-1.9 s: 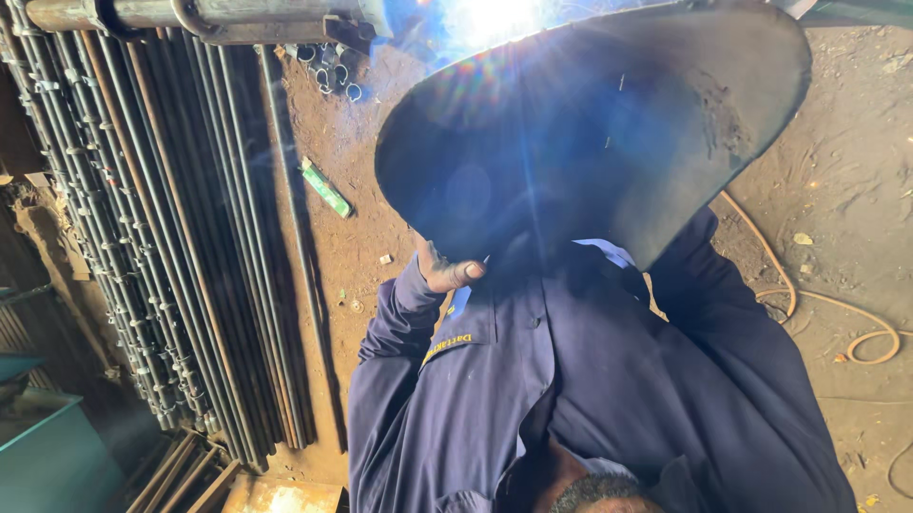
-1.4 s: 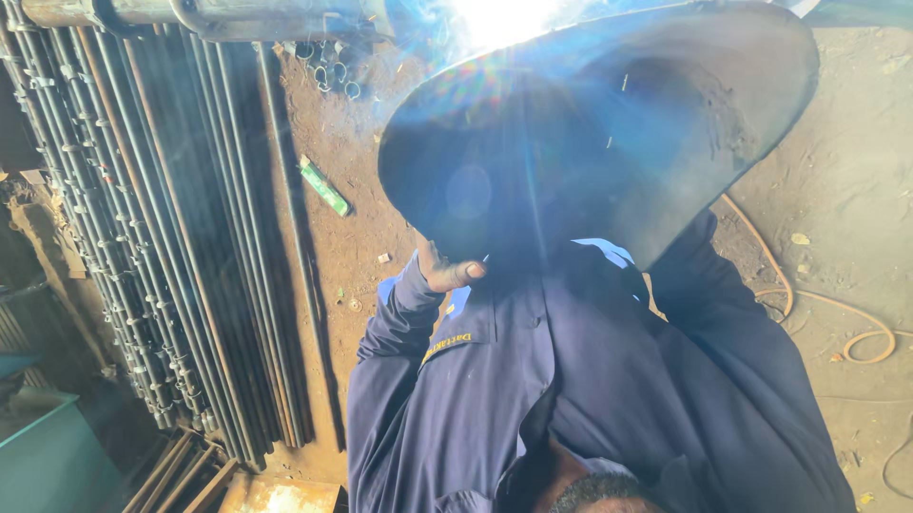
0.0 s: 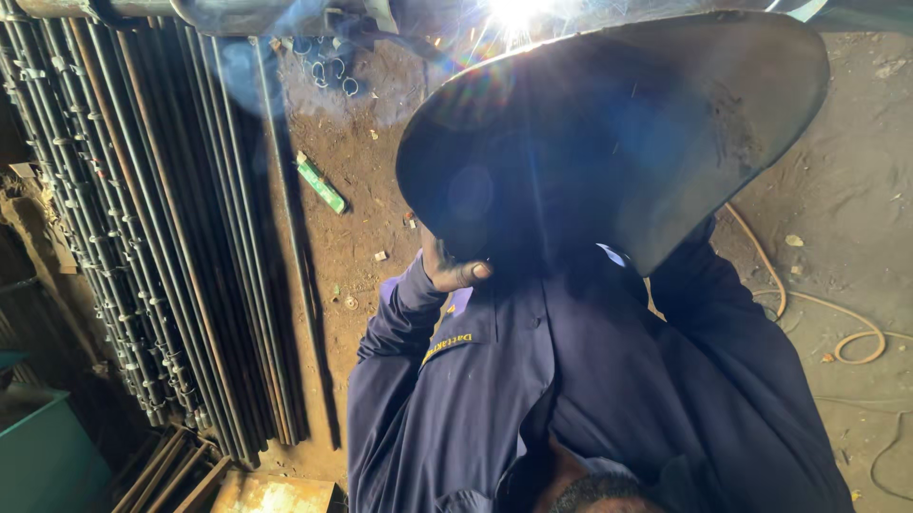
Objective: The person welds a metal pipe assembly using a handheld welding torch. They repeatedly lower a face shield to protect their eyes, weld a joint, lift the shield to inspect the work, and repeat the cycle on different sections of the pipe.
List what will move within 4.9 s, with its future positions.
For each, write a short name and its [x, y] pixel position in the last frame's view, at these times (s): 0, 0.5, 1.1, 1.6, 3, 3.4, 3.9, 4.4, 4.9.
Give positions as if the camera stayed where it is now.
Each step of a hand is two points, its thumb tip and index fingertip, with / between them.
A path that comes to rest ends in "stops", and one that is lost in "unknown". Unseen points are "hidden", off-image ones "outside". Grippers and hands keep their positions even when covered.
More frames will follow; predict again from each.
dark handheld welding face shield: [606, 135] [619, 122] [631, 103] [810, 289] [541, 441] [574, 424] [576, 424] [663, 460] [736, 506]
red and black electrode holder: hidden hidden hidden [682, 8] [613, 210] [627, 199] [657, 194] [786, 264] [907, 366]
steel pipe with cup collars: [335, 7] [335, 7] [335, 7] [335, 7] outside outside outside outside outside
short spent electrode stub: hidden hidden hidden outside [650, 118] [657, 103] [699, 98] [849, 185] outside
left hand: [492, 273]/[493, 210] [493, 269]/[486, 190] [494, 257]/[482, 172] [623, 277]/[697, 172] [271, 10]/outside [284, 2]/outside outside [697, 136]/[717, 126] outside
right hand: [591, 161]/[657, 79] [597, 127]/[673, 34] [608, 100]/outside [639, 109]/outside [543, 250]/[642, 223] [558, 244]/[653, 212] [585, 236]/[679, 215] [711, 302]/[810, 282] [822, 361]/outside

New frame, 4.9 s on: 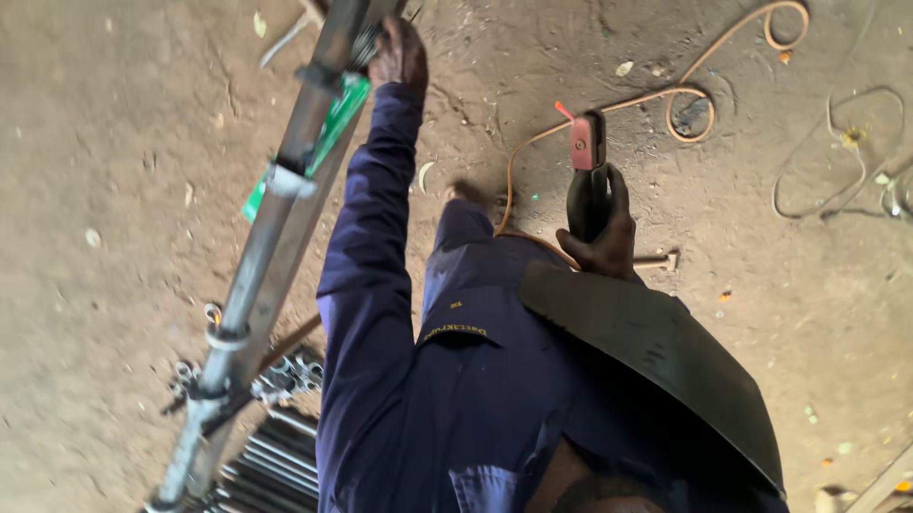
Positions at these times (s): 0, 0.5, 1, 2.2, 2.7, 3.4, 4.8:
dark handheld welding face shield: [659, 363] [645, 317] [788, 236] [732, 174] [581, 229] [583, 236] [508, 317]
red and black electrode holder: [588, 175] [626, 111] [679, 37] [468, 208] [411, 335] [411, 307] [334, 297]
long welding electrode rod: hidden [409, 37] [673, 148] [489, 301] [481, 394] [390, 442] [255, 307]
short spent electrode stub: [565, 111] [618, 31] outside [428, 228] hidden hidden hidden
left hand: [411, 37]/[400, 10] outside [642, 199]/[692, 123] [470, 289]/[461, 277] [467, 396]/[455, 392] [396, 426]/[376, 413] [444, 382]/[416, 333]
right hand: [561, 232]/[606, 164] [583, 168]/[656, 113] [653, 108]/[694, 35] [501, 224]/[470, 198] [441, 326]/[400, 321] [449, 314]/[414, 310] [375, 324]/[328, 288]

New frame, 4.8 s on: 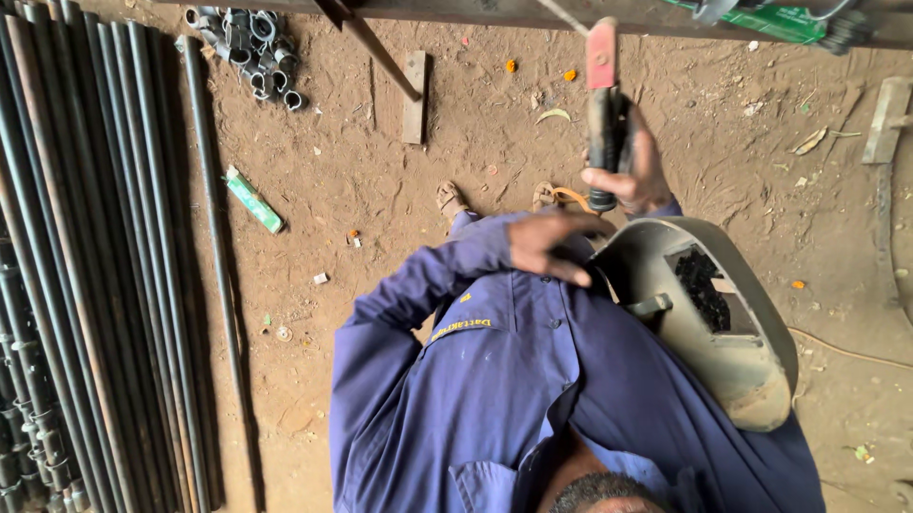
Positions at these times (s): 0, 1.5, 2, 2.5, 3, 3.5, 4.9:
dark handheld welding face shield: [699, 313] [348, 166] [560, 160] [615, 156] [616, 97] [504, 112] [304, 177]
red and black electrode holder: [605, 114] [687, 166] [697, 207] [692, 214] [686, 221] [660, 201] [641, 210]
long welding electrode rod: [564, 14] [627, 64] hidden hidden hidden hidden [604, 100]
left hand: [582, 278]/[606, 224] [351, 273]/[367, 235] [501, 293]/[446, 220] [547, 289]/[507, 210] [524, 220]/[450, 125] [460, 215]/[400, 112] [314, 273]/[270, 227]
right hand: [590, 174]/[606, 102] [654, 238]/[719, 149] [641, 233]/[692, 155] [643, 244]/[656, 198] [630, 244]/[682, 162] [611, 246]/[663, 169] [596, 260]/[669, 200]

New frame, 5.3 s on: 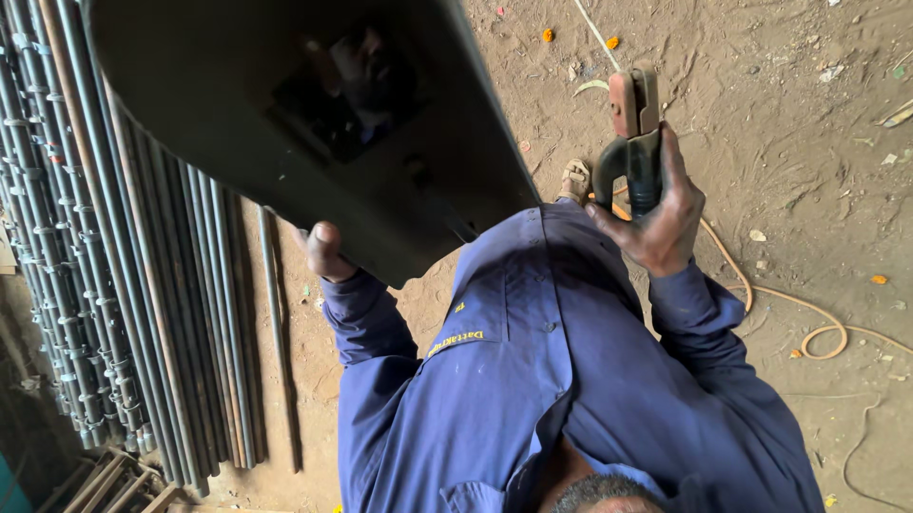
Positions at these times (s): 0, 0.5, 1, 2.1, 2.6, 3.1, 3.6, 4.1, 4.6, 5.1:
dark handheld welding face shield: [335, 121] [519, 132] [552, 127] [559, 126] [565, 122] [569, 125] stops
left hand: [327, 228]/[319, 181] [434, 244]/[405, 166] [455, 244]/[446, 162] [460, 242]/[446, 153] [460, 242]/[444, 150] [462, 244]/[443, 144] [462, 244]/[447, 150] [464, 244]/[449, 144] [463, 243]/[443, 140] [465, 243]/[439, 135]
right hand: [586, 204]/[666, 124] [596, 206]/[629, 159] unknown

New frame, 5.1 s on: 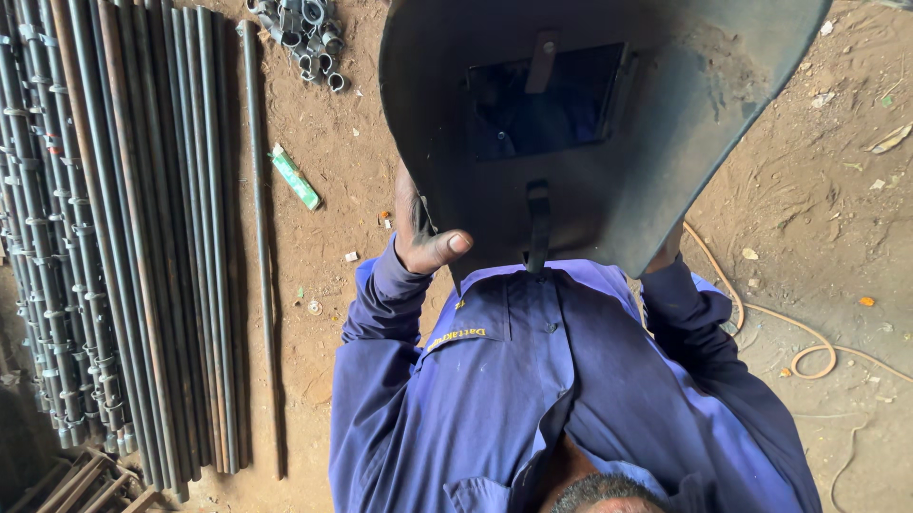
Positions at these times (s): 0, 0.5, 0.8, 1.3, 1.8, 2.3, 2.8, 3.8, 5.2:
dark handheld welding face shield: [575, 128] [577, 128] [577, 128] [578, 127] [578, 128] [573, 122] [695, 185] [571, 231] [492, 319]
red and black electrode holder: hidden hidden hidden hidden hidden hidden [879, 73] [595, 12] [577, 137]
long welding electrode rod: hidden hidden hidden hidden hidden hidden hidden outside [617, 36]
left hand: [465, 243]/[443, 137] [466, 241]/[447, 139] [467, 242]/[445, 137] [467, 239]/[447, 137] [468, 240]/[442, 131] [462, 235]/[442, 134] [548, 234]/[563, 143] outside outside

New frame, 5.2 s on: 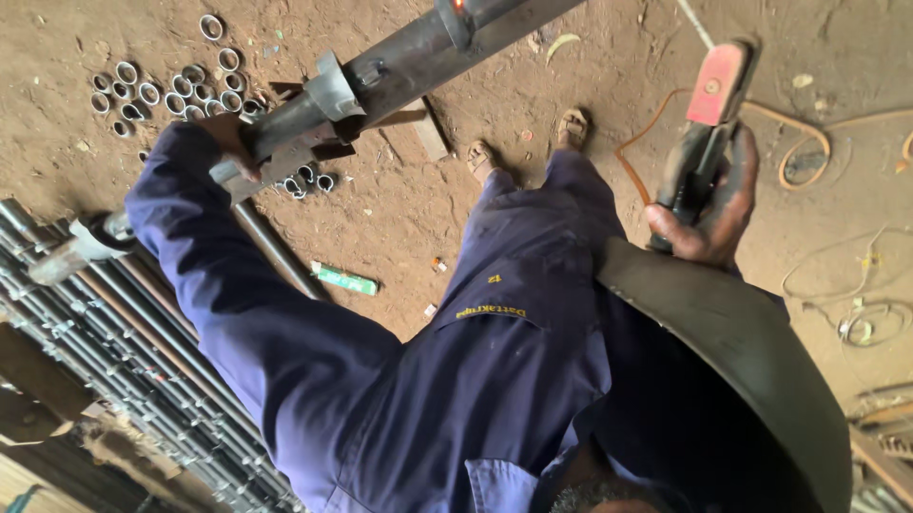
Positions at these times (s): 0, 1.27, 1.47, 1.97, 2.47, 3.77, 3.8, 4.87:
dark handheld welding face shield: [742, 363] [895, 194] outside [786, 82] [421, 321] [564, 172] [564, 173] [568, 163]
red and black electrode holder: [702, 140] outside outside outside [699, 29] [767, 54] [766, 55] [768, 46]
steel pipe with cup collars: [459, 24] outside outside stops
long welding electrode rod: [693, 21] outside outside outside [517, 64] hidden hidden hidden
right hand: [658, 205]/[732, 126] [686, 102]/outside [701, 72]/outside outside [757, 112]/outside [696, 139]/[677, 41] [696, 139]/[677, 42] [700, 127]/[679, 37]

